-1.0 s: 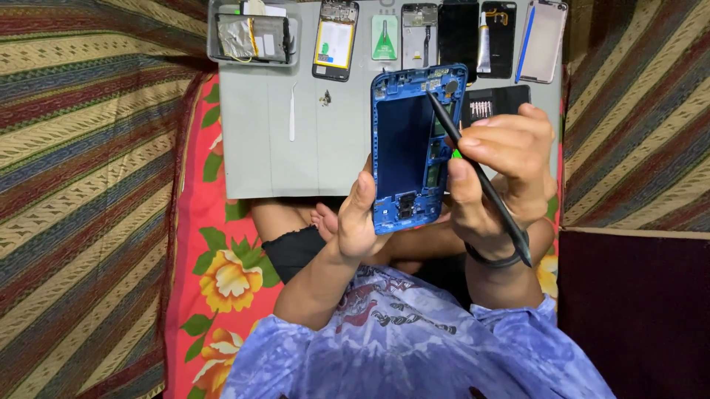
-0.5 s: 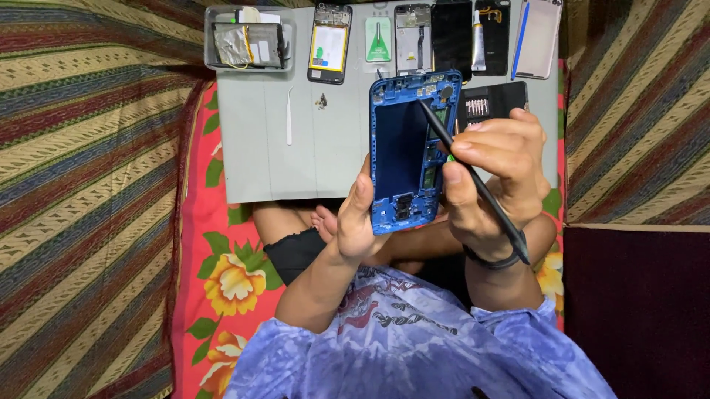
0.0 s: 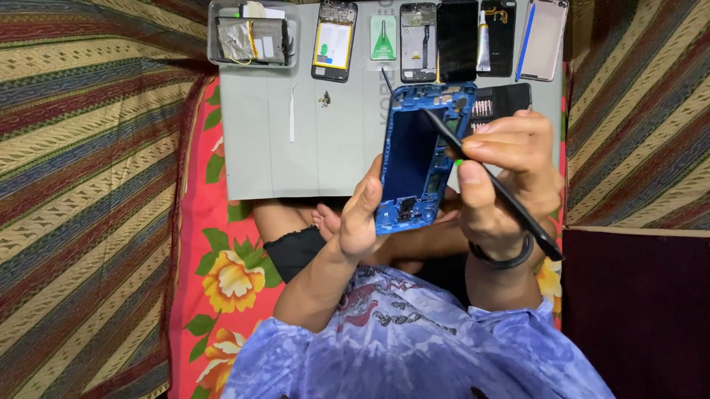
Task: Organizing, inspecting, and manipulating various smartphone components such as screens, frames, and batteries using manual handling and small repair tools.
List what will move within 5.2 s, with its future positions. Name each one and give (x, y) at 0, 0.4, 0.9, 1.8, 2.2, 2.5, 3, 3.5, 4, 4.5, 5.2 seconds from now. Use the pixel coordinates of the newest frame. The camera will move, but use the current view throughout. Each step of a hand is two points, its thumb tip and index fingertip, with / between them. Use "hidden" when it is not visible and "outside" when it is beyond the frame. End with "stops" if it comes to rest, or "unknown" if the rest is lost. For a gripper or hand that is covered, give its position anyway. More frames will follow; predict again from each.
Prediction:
black spudger pry tool: (490, 183) (478, 186) (489, 181) (497, 181) (496, 182) (490, 180) (510, 175) (506, 175) (505, 174) (517, 178) (482, 176)
left hand: (373, 181)/(412, 148) (376, 180)/(415, 151) (372, 183)/(417, 148) (373, 186)/(426, 152) (371, 185)/(422, 152) (371, 183)/(418, 148) (371, 186)/(417, 149) (369, 186)/(413, 151) (371, 186)/(413, 153) (369, 186)/(412, 153) (365, 178)/(401, 143)
right hand: (463, 168)/(469, 151) (450, 168)/(458, 155) (459, 163)/(467, 149) (464, 162)/(469, 148) (461, 163)/(464, 148) (451, 163)/(456, 148) (472, 153)/(472, 137) (460, 156)/(462, 140) (457, 156)/(461, 139) (479, 157)/(481, 140) (463, 161)/(460, 138)

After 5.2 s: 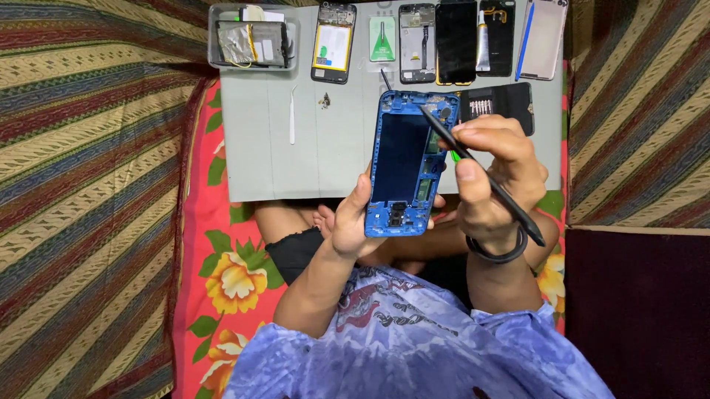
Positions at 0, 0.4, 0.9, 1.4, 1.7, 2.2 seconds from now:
black spudger pry tool: (480, 174) (463, 176) (465, 174) (461, 175) (446, 174) (438, 182)
left hand: (365, 177)/(400, 141) (366, 184)/(395, 145) (368, 184)/(396, 147) (370, 186)/(398, 152) (375, 193)/(399, 153) (367, 183)/(389, 148)
right hand: (461, 159)/(459, 136) (435, 157)/(439, 143) (435, 153)/(438, 141) (433, 156)/(436, 140) (418, 161)/(422, 151) (409, 166)/(410, 159)

